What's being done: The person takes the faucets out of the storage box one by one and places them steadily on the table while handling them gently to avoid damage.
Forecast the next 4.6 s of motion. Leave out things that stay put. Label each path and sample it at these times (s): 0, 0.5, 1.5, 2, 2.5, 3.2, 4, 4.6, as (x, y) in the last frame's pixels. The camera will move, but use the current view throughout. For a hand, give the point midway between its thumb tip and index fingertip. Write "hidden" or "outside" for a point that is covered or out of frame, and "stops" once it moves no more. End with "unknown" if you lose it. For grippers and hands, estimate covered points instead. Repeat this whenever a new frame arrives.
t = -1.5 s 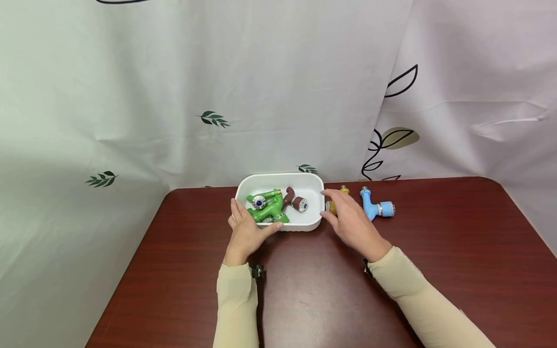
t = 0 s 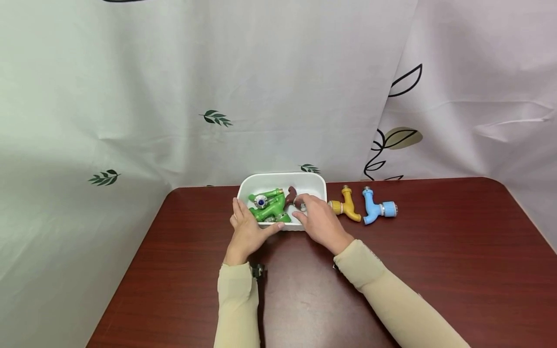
right hand: (290, 208) (284, 210) (281, 216) (279, 217) (278, 218) (280, 223) (279, 218) (281, 210)

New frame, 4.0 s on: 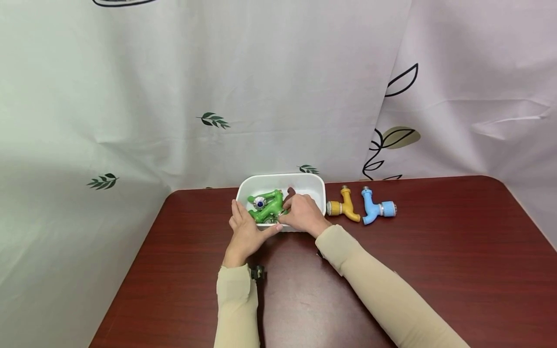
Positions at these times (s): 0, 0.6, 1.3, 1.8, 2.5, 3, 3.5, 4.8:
green faucet: (275, 206) (276, 202) (280, 199) (283, 196) (291, 194) (299, 192) (307, 192) (338, 193)
right hand: (278, 219) (280, 211) (284, 207) (286, 204) (294, 203) (301, 201) (311, 201) (345, 204)

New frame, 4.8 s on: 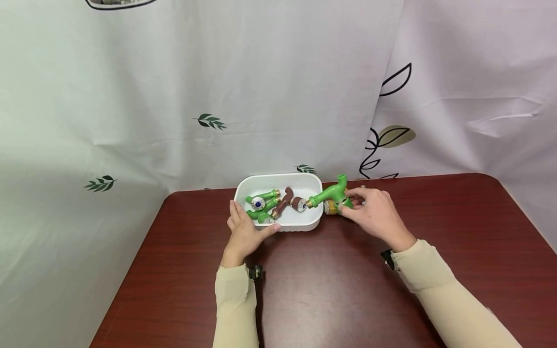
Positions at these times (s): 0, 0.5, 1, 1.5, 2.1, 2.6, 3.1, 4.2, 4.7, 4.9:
green faucet: (335, 192) (350, 193) (362, 195) (380, 197) (392, 199) (400, 204) (406, 209) stops
right hand: (342, 203) (356, 203) (368, 207) (386, 210) (400, 211) (410, 215) (418, 220) (421, 217) stops

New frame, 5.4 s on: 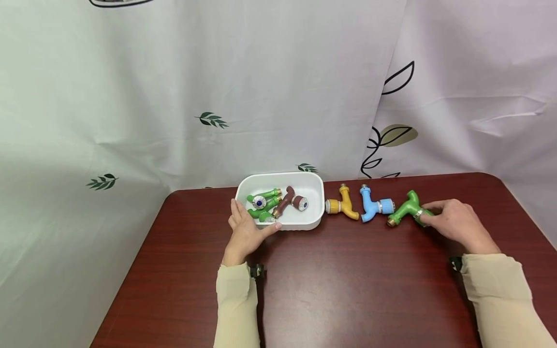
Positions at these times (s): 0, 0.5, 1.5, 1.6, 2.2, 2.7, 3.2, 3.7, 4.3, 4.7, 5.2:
right hand: (422, 213) (422, 212) (424, 204) (425, 201) (416, 196) (397, 197) (376, 201) (349, 200) (326, 200) (315, 204) (302, 205)

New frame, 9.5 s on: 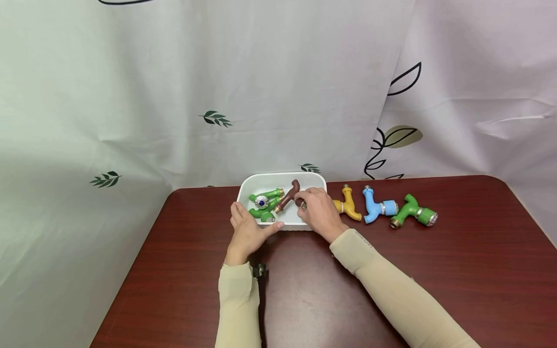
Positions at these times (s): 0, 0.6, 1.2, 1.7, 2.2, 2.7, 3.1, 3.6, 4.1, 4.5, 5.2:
brown faucet: (293, 192) (296, 189) (300, 187) (302, 187) (309, 189) (314, 194) (319, 199) (328, 207) (336, 216) (338, 221) (341, 229)
right hand: (296, 205) (298, 201) (303, 199) (306, 201) (315, 203) (322, 208) (329, 215) (339, 222) (347, 231) (350, 235) (351, 241)

